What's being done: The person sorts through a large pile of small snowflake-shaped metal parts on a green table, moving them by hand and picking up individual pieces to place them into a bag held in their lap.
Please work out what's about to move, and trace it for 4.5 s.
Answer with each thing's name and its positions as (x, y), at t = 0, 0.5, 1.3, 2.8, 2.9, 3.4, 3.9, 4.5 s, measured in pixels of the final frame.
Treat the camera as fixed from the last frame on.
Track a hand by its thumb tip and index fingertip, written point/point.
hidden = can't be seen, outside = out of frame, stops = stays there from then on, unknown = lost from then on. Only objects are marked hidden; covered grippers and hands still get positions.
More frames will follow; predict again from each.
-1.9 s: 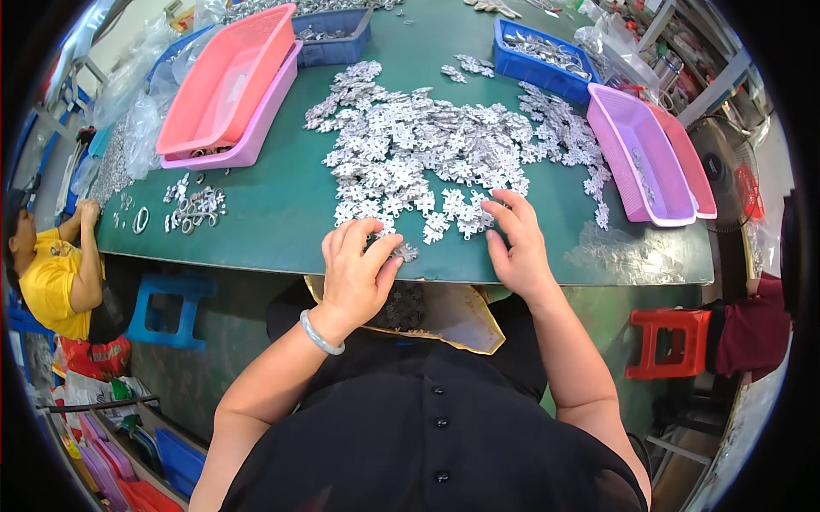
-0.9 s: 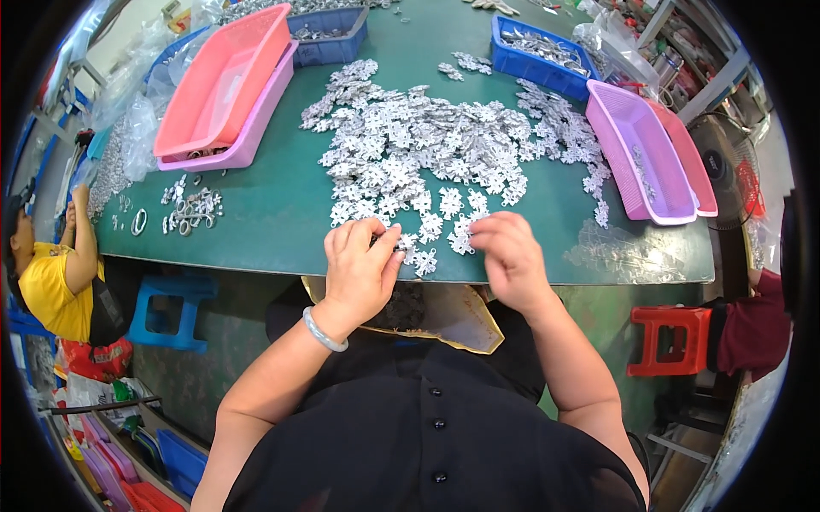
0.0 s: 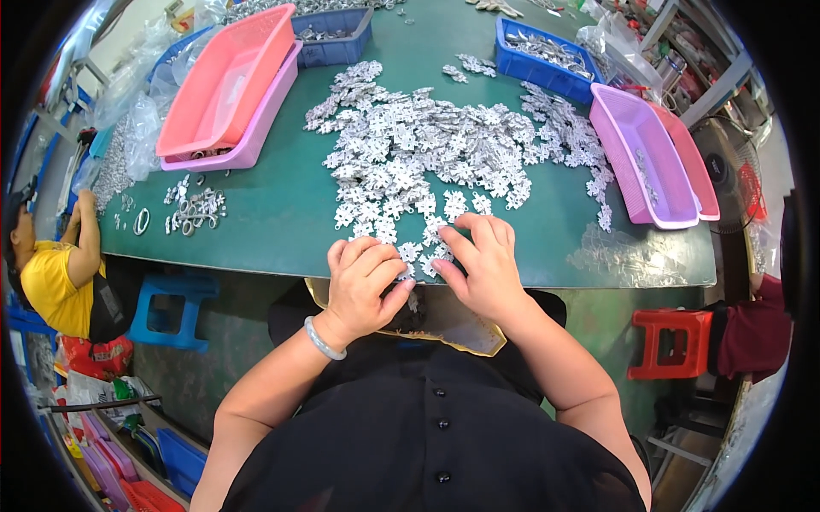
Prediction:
snowflake-shaped metal piece: (429, 265) (435, 262) (447, 271) (447, 272) (445, 273) (446, 272) (446, 273) (444, 281)
snowflake-shaped metal piece: (434, 230) (439, 235) (440, 247) hidden hidden hidden hidden hidden
snowflake-shaped metal piece: (455, 204) (455, 204) (455, 204) (455, 204) (451, 207) (449, 227) (452, 234) (439, 253)
left hand: (407, 281)/(403, 265) (431, 278)/(424, 247) (440, 292)/(442, 259) (443, 291)/(440, 251) (443, 290)/(439, 251) (444, 292)/(441, 252) (443, 291)/(437, 253) (439, 296)/(434, 264)
right hand: (438, 265)/(441, 242) (442, 257)/(452, 245) (485, 246)/(497, 218) (458, 248)/(458, 226) (455, 242)/(456, 216) (463, 251)/(453, 235) (461, 241)/(466, 223) (445, 244)/(453, 235)

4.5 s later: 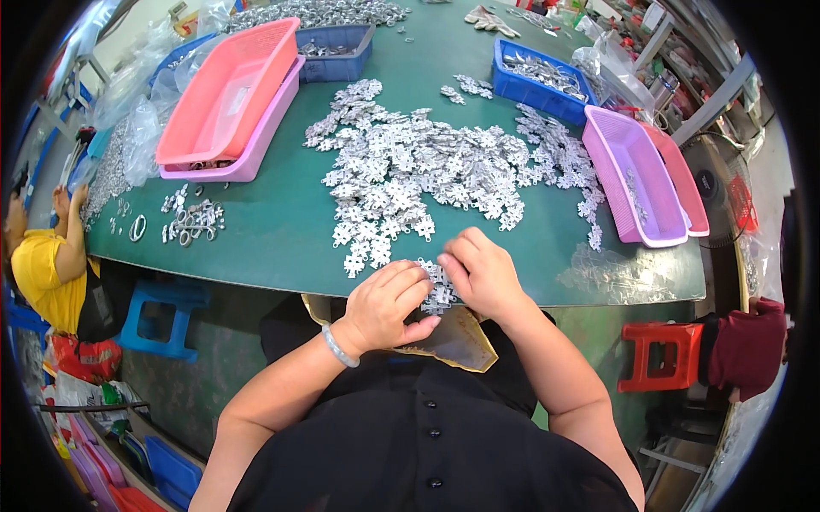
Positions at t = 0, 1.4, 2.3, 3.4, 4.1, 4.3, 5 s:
bunch of snowflake-shaped metal pieces: hidden (434, 276) (432, 274) (406, 277) (396, 283) (392, 281) (389, 280)
left hand: (433, 314)/(428, 283) (383, 286)/(379, 261) (379, 287)/(377, 266) (348, 274)/(342, 245) (343, 272)/(353, 252) (347, 255)/(341, 230) (353, 256)/(344, 228)
right hand: (439, 264)/(447, 254) (442, 240)/(438, 227) (443, 258)/(434, 239) (409, 274)/(404, 253) (392, 261)/(382, 248) (394, 259)/(390, 247) (383, 249)/(376, 230)

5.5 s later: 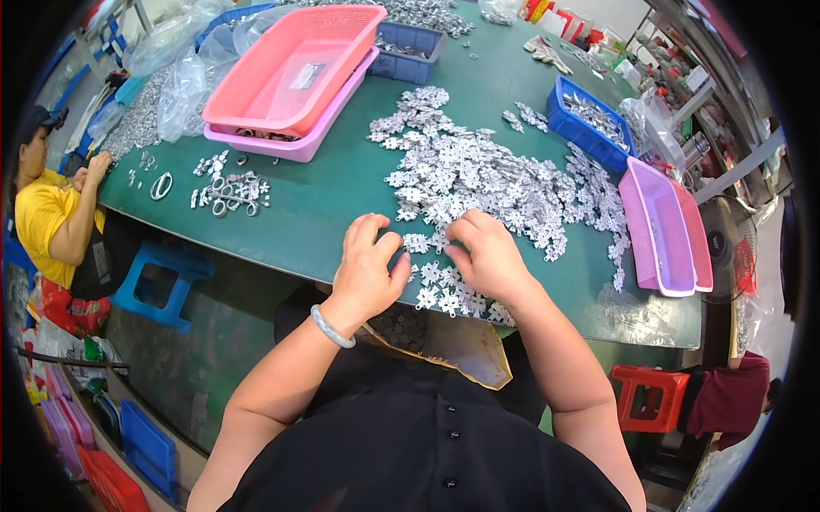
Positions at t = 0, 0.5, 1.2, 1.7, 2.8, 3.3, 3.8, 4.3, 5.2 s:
bunch of snowflake-shaped metal pieces: (450, 291) (450, 291) (438, 284) (448, 291) (467, 297) stops
left hand: (402, 256)/(397, 241) (399, 257)/(397, 244) (384, 253)/(392, 222) (404, 271)/(419, 253) (431, 265)/(432, 255) (436, 261)/(442, 243) (432, 266)/(440, 252) (437, 264)/(446, 248) (409, 243)/(419, 215)
right hand: (445, 256)/(444, 237) (452, 260)/(444, 245) (468, 272)/(446, 254) (476, 272)/(455, 253) (466, 230)/(459, 210) (484, 231)/(480, 216) (481, 254)/(470, 242) (482, 255)/(470, 243) (453, 249)/(446, 224)

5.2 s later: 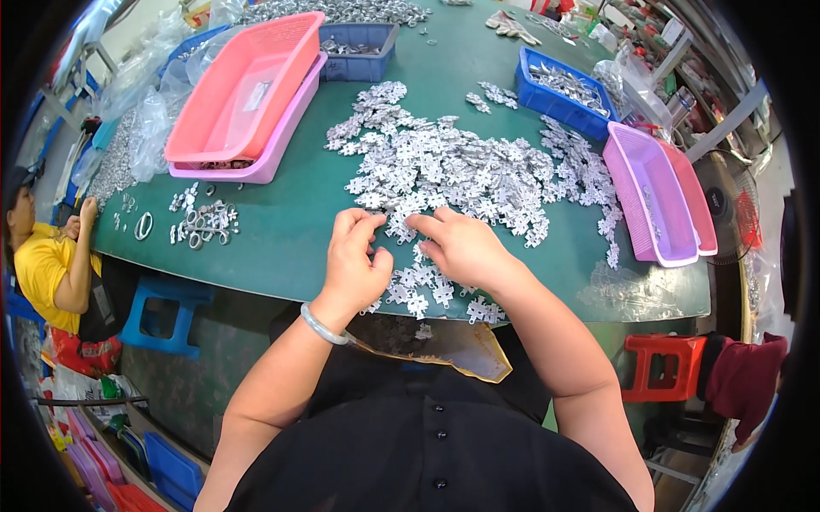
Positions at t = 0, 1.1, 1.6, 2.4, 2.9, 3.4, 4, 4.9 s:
bunch of snowflake-shaped metal pieces: (428, 285) (428, 285) (430, 279) (418, 279) (429, 306) (434, 320) hidden hidden
left hand: (381, 248)/(386, 219) (390, 254)/(387, 244) (391, 249)/(393, 225) (411, 277)/(412, 237) (418, 297)/(423, 272) (423, 329)/(431, 309) (398, 264)/(398, 233) (386, 240)/(381, 211)
right hand: (428, 248)/(417, 223) (432, 243)/(424, 229) (451, 250)/(442, 241) (417, 288)/(420, 244) (421, 317)/(421, 277) (434, 340)/(432, 316) (441, 266)/(437, 246) (415, 236)/(407, 208)

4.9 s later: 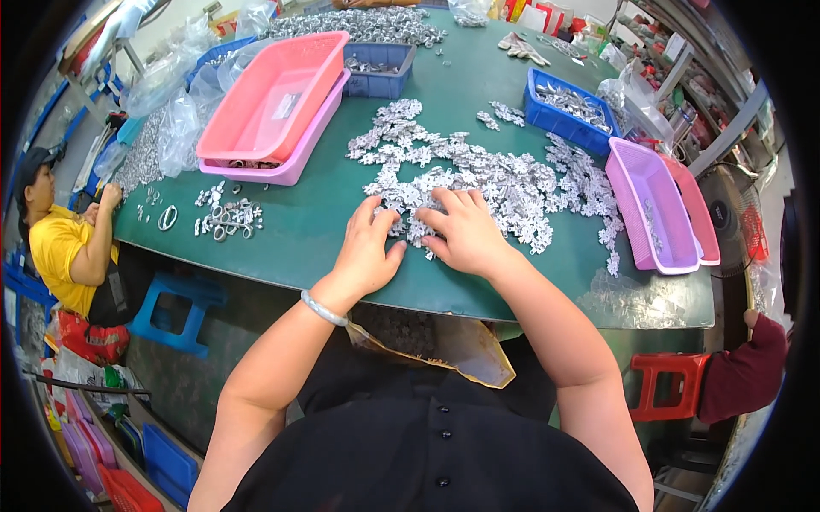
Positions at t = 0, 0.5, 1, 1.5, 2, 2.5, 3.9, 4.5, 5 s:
bunch of snowflake-shaped metal pieces: (418, 224) (424, 260) (436, 267) (418, 282) (414, 280) (423, 287) (438, 294) (441, 296) (441, 302)
left hand: (398, 244)/(395, 216) (395, 287)/(399, 267) (411, 285)/(408, 261) (410, 308)/(407, 282) (402, 298)/(380, 253) (426, 308)/(415, 261) (432, 317)/(428, 277) (446, 317)/(436, 275) (444, 319)/(436, 286)
right hand: (425, 241)/(419, 214) (459, 290)/(448, 258) (466, 297)/(471, 267) (442, 312)/(439, 284) (437, 316)/(444, 275) (456, 314)/(469, 286) (456, 306)/(467, 270) (452, 308)/(456, 280) (455, 298)/(456, 273)

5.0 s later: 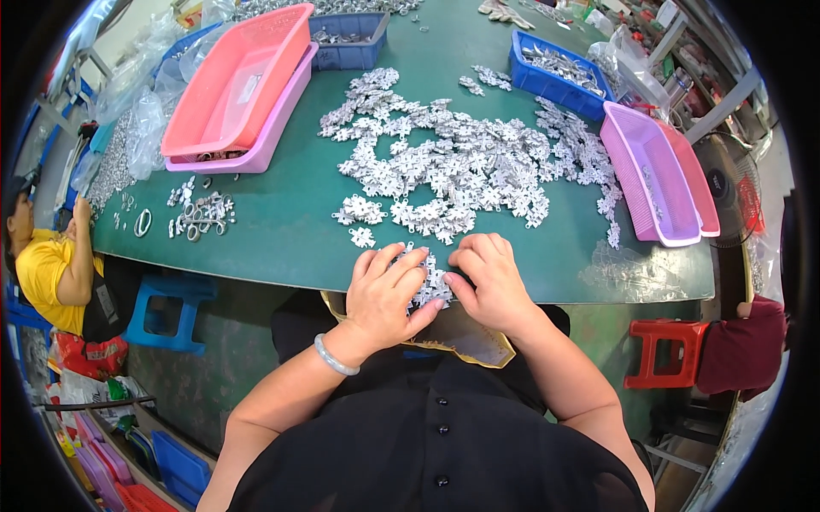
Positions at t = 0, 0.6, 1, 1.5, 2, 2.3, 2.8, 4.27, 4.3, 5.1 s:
left hand: (436, 302)/(426, 267) (432, 303)/(429, 268) (427, 308)/(435, 278) (434, 310)/(430, 286) (437, 304)/(436, 267) (439, 304)/(435, 265) (439, 307)/(437, 259) (436, 308)/(435, 264) (436, 308)/(435, 264) (447, 316)/(436, 259)
right hand: (447, 279)/(446, 252) (451, 288)/(451, 271) (453, 272)/(457, 245) (458, 271)/(466, 249) (449, 274)/(450, 255) (449, 281)/(449, 261) (465, 268)/(464, 246) (451, 238)/(453, 233) (455, 240)/(457, 236) (453, 258)/(457, 245)

